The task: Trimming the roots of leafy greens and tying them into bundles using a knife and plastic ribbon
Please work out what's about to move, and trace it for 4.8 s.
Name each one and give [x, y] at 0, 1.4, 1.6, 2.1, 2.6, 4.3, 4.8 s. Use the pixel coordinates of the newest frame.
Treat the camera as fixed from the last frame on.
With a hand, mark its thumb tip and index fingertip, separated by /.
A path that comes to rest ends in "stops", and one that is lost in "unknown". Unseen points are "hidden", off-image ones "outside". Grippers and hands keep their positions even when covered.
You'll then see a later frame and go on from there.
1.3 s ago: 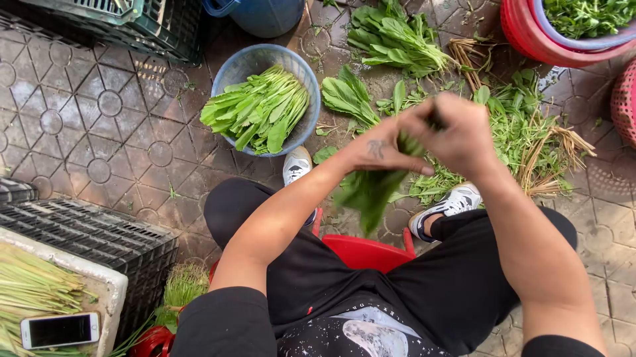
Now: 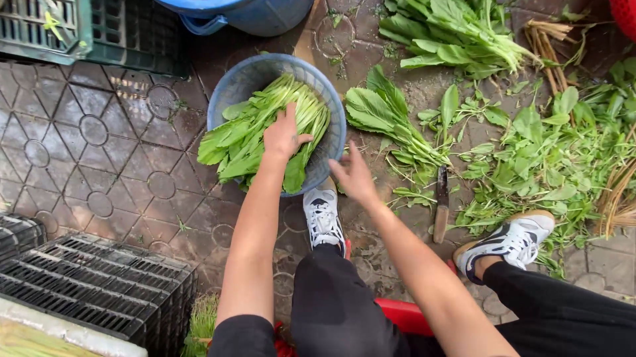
large bunch of trimmed leafy greens: [263, 131] [300, 137] [303, 129] [297, 121] [289, 122] stops
left hand: [314, 138]/[292, 110] [300, 109]/[279, 101] [304, 102]/[278, 95] [293, 96]/[259, 86] [272, 157]/[248, 139] outside outside
right hand: [324, 163]/[347, 142] [291, 132]/[326, 108] [299, 121]/[331, 98] [305, 113]/[329, 91] [437, 202]/[456, 205] unknown

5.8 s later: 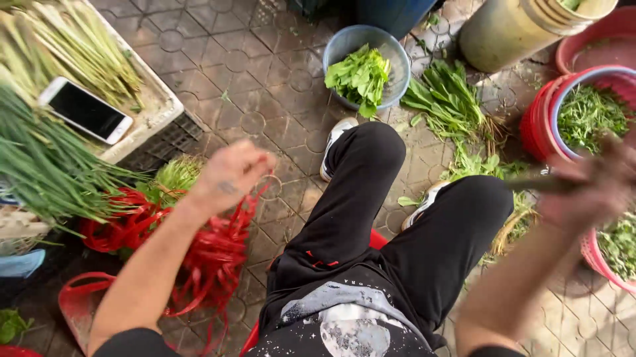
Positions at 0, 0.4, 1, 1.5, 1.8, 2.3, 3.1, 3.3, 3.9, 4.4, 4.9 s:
knife with wooden handle: [556, 183] [265, 177] [258, 177] [287, 148] [295, 128] [304, 104] [308, 93] [310, 100] [385, 96] stops
strip of red plastic ribbon: hidden hidden hidden hidden hidden hidden [140, 126] [185, 127] [326, 130] [315, 131] [314, 132]
tangled bundle of red plastic ribbon: [217, 253] [242, 207] [253, 195] [253, 229] [228, 224] [217, 238] [178, 286] stops
left hand: [275, 167]/[271, 178] outside outside [255, 197]/[257, 210] [207, 191]/[210, 203] [197, 270]/[193, 270] [145, 134]/[139, 135] [191, 130]/[192, 131] [271, 190]/[275, 192] [235, 202]/[246, 205] [235, 204]/[243, 204]
right hand: [621, 172]/[590, 150] [243, 173]/[254, 182] [244, 187]/[247, 190] [266, 161]/[268, 167] [260, 166]/[266, 146] [306, 109]/[309, 102] [302, 106]/[312, 87] [301, 103]/[300, 96] [380, 75]/[374, 78] [378, 75]/[373, 75] [379, 75]/[383, 85]

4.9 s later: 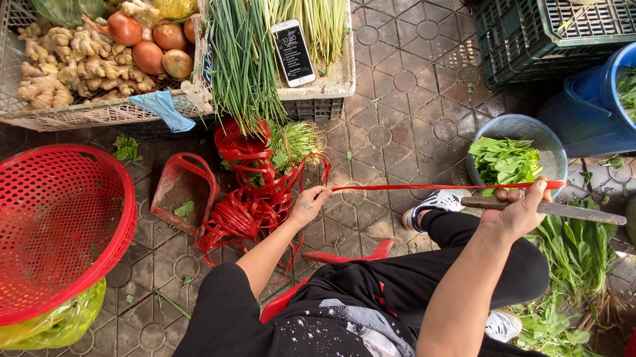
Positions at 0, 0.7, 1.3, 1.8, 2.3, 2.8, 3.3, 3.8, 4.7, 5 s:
large bunch of trimmed leafy greens: [505, 162] [505, 162] [505, 162] [505, 162] [505, 162] [505, 162] [505, 162] [505, 162] [498, 175] [502, 175]
knife with wooden handle: [542, 208] [540, 206] [579, 217] [628, 328] outside [509, 332] [479, 331] [467, 243] [529, 311] [529, 311]
strip of red plastic ribbon: [442, 186] [442, 185] [443, 194] [542, 248] [587, 253] [454, 242] [437, 251] [429, 240] stops
left hand: [330, 190]/[333, 195] [334, 201]/[334, 208] [329, 196]/[332, 200] [388, 179]/[390, 179] [486, 133]/[487, 138] [426, 170]/[425, 172] [417, 184]/[413, 183] [438, 154]/[435, 152] [534, 164]/[495, 150] [530, 168]/[497, 155]
right hand: [544, 183]/[541, 194] [533, 186]/[543, 185] [584, 191]/[588, 188] unknown

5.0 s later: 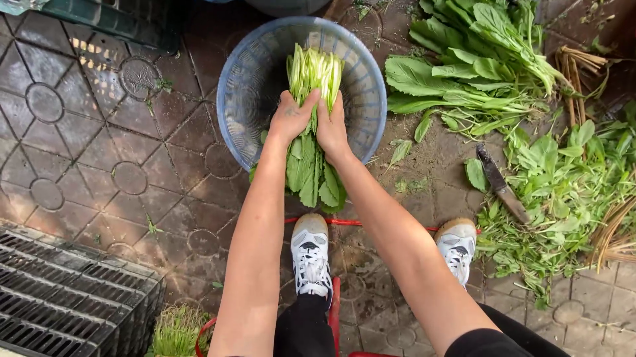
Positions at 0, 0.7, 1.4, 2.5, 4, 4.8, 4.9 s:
large bunch of trimmed leafy greens: [312, 127] [383, 262] [366, 245] [374, 250] [370, 245] [362, 243] [364, 243]
strip of red plastic ribbon: [353, 223] [353, 223] [353, 223] [392, 218] [336, 212] [354, 213] [353, 214]
left hand: [319, 87]/[286, 92] [406, 251]/[358, 216] [382, 230]/[336, 218] [399, 238]/[345, 224] [321, 214]/[319, 208] [359, 214]/[351, 217] [358, 220]/[353, 223]
right hand: [322, 95]/[341, 88] [401, 250]/[423, 219] [378, 234]/[398, 216] [405, 229]/[411, 224] [360, 231]/[372, 231] [360, 233]/[365, 231] [364, 223]/[362, 225]

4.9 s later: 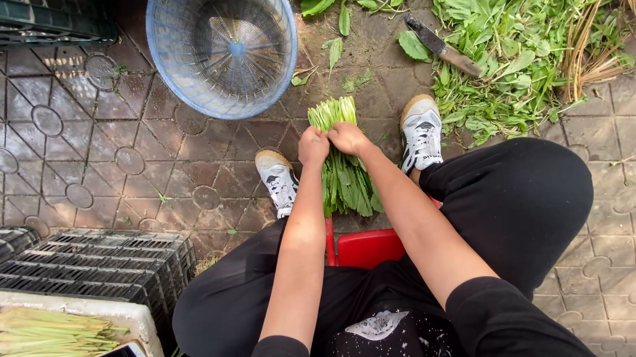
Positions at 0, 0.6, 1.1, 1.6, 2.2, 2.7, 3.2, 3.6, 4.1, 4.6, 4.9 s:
large bunch of trimmed leafy greens: [341, 154] [347, 157] [370, 108] [372, 109] [385, 94] [336, 33] [424, 198] [281, 92] [391, 169] [304, 156] [381, 157]
strip of red plastic ribbon: [328, 135] [331, 138] [341, 123] [334, 123] [347, 112] [374, 89] [374, 170] [346, 115] [351, 158] [321, 110] [346, 159]
left hand: [325, 132]/[324, 138] [321, 136]/[312, 134] [348, 155]/[334, 161] [324, 134]/[321, 115] [345, 124]/[337, 103] [404, 114]/[374, 111] [401, 179]/[407, 157] [457, 235]/[377, 172] [348, 104]/[340, 75] [470, 308]/[456, 285] [327, 83]/[304, 68]
right hand: [330, 131]/[333, 138] [331, 138]/[338, 138] [343, 134]/[340, 130] [338, 142]/[335, 138] [359, 119]/[362, 117] [377, 69]/[384, 67] [397, 131]/[401, 122] [330, 70]/[340, 76] [364, 115]/[390, 102] [344, 103]/[366, 99] [356, 121]/[367, 112]

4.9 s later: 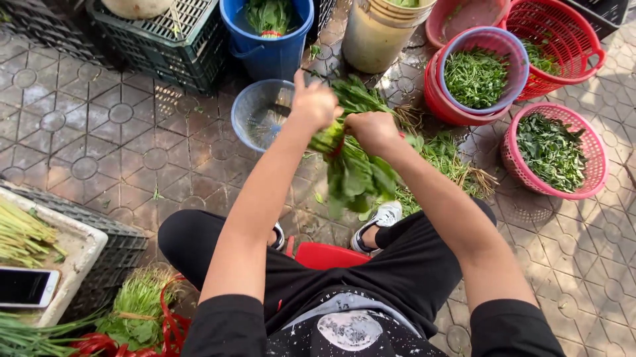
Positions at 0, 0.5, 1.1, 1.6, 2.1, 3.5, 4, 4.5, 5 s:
large bunch of trimmed leafy greens: [353, 161] [316, 143] [321, 118] [337, 157] [337, 183] [336, 168] [352, 154] [318, 176] [342, 208]
strip of red plastic ribbon: [338, 147] [335, 117] [337, 145] [325, 149] [317, 187] hidden [333, 154] [324, 197] [331, 203]
left hand: [341, 109]/[331, 107] [381, 169]/[380, 176] [371, 183]/[351, 177] [302, 128]/[280, 133] [317, 202]/[320, 207] [322, 203]/[320, 208] [326, 169]/[323, 172] [326, 197]/[326, 201] [340, 186]/[340, 190]
right hand: [348, 129]/[353, 129] [344, 121]/[352, 123] [341, 131]/[343, 134] [334, 141]/[338, 139] [321, 190]/[326, 188] [328, 178]/[333, 190] [364, 96]/[358, 93] [328, 193]/[336, 196] [322, 171]/[307, 162]

